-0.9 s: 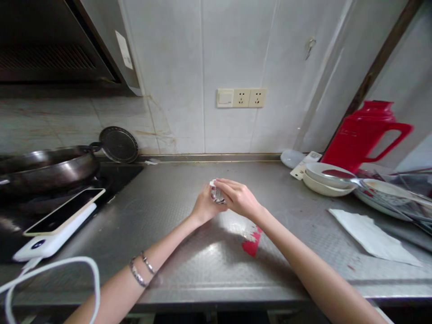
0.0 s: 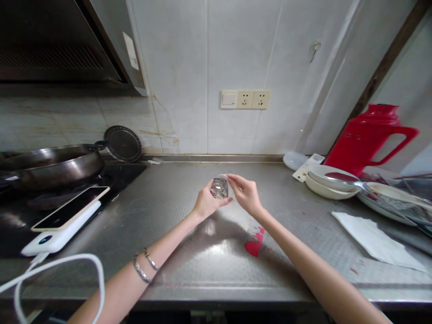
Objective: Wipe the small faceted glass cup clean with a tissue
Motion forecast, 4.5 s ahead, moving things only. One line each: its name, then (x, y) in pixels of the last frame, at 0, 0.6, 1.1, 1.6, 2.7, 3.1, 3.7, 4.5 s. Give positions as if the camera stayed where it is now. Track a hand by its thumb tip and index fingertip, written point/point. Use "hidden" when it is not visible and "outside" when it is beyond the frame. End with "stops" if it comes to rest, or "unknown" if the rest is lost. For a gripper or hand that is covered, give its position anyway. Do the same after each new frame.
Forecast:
small faceted glass cup: (219, 188) (219, 188) (218, 186) (220, 190) (224, 194) (225, 196) (222, 197) (221, 196)
small piece of white tissue: (223, 176) (229, 172) (220, 175) (223, 177) (224, 179) (222, 181) (215, 188) (216, 186)
left hand: (232, 199)/(223, 183) (232, 199)/(222, 183) (230, 198)/(214, 174) (231, 209)/(216, 172) (232, 209)/(223, 184) (232, 210)/(224, 186) (232, 206)/(227, 191) (231, 206)/(226, 192)
right hand: (230, 180)/(224, 178) (234, 175)/(230, 175) (221, 192)/(219, 175) (224, 182)/(218, 182) (229, 183)/(222, 184) (229, 184)/(221, 185) (227, 195)/(215, 191) (226, 194)/(216, 190)

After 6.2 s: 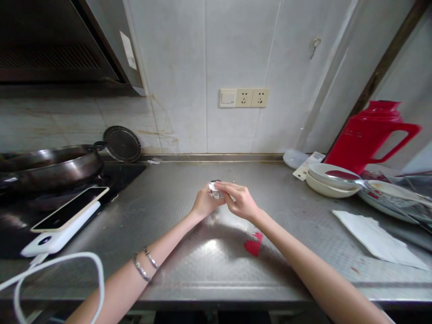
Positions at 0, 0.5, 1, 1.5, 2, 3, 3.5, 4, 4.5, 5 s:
small piece of white tissue: (212, 186) (221, 178) (209, 195) (218, 181) (230, 171) (223, 174) (223, 181) (219, 182) (213, 189) (220, 181)
left hand: (226, 198)/(222, 189) (228, 200)/(222, 191) (223, 198)/(220, 189) (231, 194)/(225, 189) (231, 198)/(223, 188) (231, 208)/(213, 168) (229, 203)/(219, 177) (231, 210)/(223, 181) (229, 204)/(220, 182) (231, 210)/(224, 185)
right hand: (224, 193)/(212, 189) (230, 185)/(219, 181) (219, 199)/(208, 199) (229, 186)/(219, 184) (236, 175)/(231, 175) (222, 181)/(222, 177) (225, 180)/(224, 184) (228, 182)/(220, 181) (225, 193)/(215, 192) (226, 183)/(220, 183)

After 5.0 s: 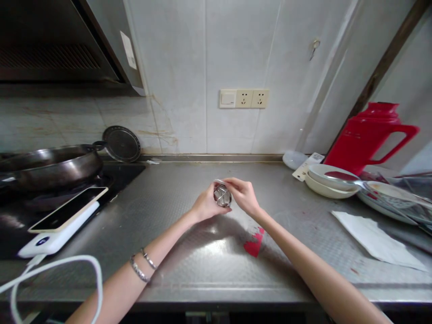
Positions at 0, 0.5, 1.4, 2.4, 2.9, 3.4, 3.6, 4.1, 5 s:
small faceted glass cup: (222, 195) (218, 190) (217, 188) (218, 189) (218, 186) (218, 187) (216, 187) (222, 195) (219, 193)
left hand: (230, 211)/(223, 186) (229, 202)/(219, 183) (228, 200)/(218, 182) (230, 201)/(222, 183) (229, 193)/(222, 180) (230, 204)/(211, 173) (229, 200)/(215, 177) (229, 208)/(220, 181) (228, 205)/(219, 184)
right hand: (226, 184)/(220, 184) (228, 186)/(220, 186) (228, 187)/(219, 186) (231, 178)/(226, 178) (222, 204)/(218, 178) (219, 191)/(222, 175) (224, 183)/(221, 176) (227, 181)/(222, 181) (229, 179)/(222, 179)

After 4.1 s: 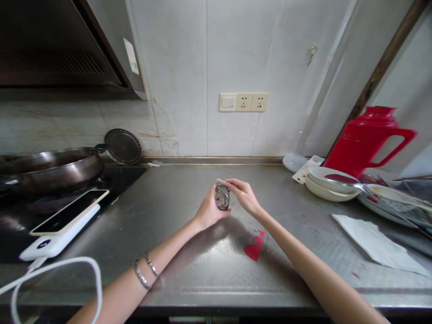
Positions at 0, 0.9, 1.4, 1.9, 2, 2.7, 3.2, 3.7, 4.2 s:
small faceted glass cup: (222, 197) (219, 195) (221, 197) (218, 199) (218, 200) (218, 193) (215, 190) (219, 195) (214, 187)
small piece of white tissue: (221, 182) (222, 182) (217, 185) (211, 191) (211, 192) (216, 183) (219, 187) (215, 185) (212, 191)
left hand: (229, 211)/(221, 184) (228, 207)/(220, 186) (230, 210)/(222, 188) (227, 206)/(223, 190) (227, 207)/(221, 189) (231, 204)/(221, 186) (227, 199)/(219, 189) (231, 205)/(222, 191) (225, 198)/(219, 190)
right hand: (227, 184)/(222, 184) (230, 182)/(223, 181) (225, 187)/(216, 186) (223, 201)/(208, 197) (224, 201)/(208, 199) (226, 186)/(216, 182) (227, 185)/(219, 185) (225, 188)/(215, 186) (226, 197)/(211, 194)

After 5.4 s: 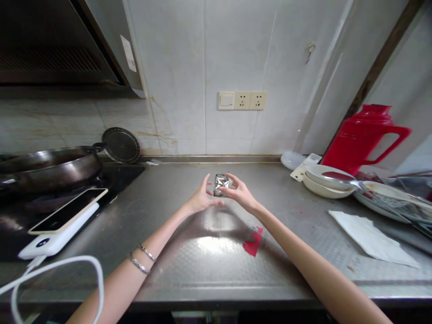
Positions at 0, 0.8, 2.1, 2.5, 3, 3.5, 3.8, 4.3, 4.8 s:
small faceted glass cup: (221, 184) (217, 191) (223, 196) (220, 199) (222, 194) (219, 193) (217, 193) (213, 189) (212, 184)
small piece of white tissue: (229, 183) (224, 178) (222, 181) (215, 188) (230, 173) (215, 180) (215, 183) (211, 186) (208, 193)
left hand: (223, 203)/(211, 175) (226, 204)/(217, 184) (229, 210)/(222, 185) (225, 207)/(222, 186) (230, 207)/(219, 184) (230, 204)/(219, 182) (231, 202)/(220, 184) (224, 195)/(218, 186) (223, 197)/(214, 186)
right hand: (219, 188)/(224, 173) (228, 179)/(222, 179) (226, 182)/(220, 186) (221, 192)/(214, 192) (237, 170)/(228, 173) (225, 189)/(215, 183) (223, 193)/(213, 187) (217, 197)/(208, 192) (220, 199)/(208, 194)

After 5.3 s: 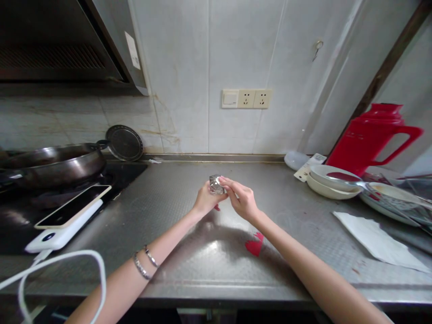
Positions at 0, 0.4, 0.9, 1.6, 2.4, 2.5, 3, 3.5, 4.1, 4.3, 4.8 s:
small faceted glass cup: (217, 184) (218, 185) (220, 187) (222, 188) (224, 191) (225, 192) (222, 192) (224, 192) (219, 192) (218, 192) (221, 187)
small piece of white tissue: (219, 181) (231, 178) (232, 177) (230, 179) (230, 177) (227, 178) (219, 183) (236, 173) (216, 185) (216, 188) (231, 171)
left hand: (231, 193)/(225, 187) (231, 196)/(223, 187) (232, 198)/(223, 185) (233, 203)/(215, 174) (232, 207)/(223, 179) (232, 208)/(225, 179) (232, 204)/(224, 182) (233, 208)/(224, 182) (229, 202)/(223, 184) (227, 200)/(221, 184) (232, 199)/(221, 179)
right hand: (227, 189)/(217, 184) (239, 172)/(230, 174) (239, 169)/(232, 173) (222, 183)/(221, 180) (232, 174)/(232, 184) (231, 176)/(226, 183) (227, 188)/(217, 187) (243, 169)/(234, 172) (222, 194)/(213, 192) (222, 195)/(212, 193) (238, 175)/(228, 172)

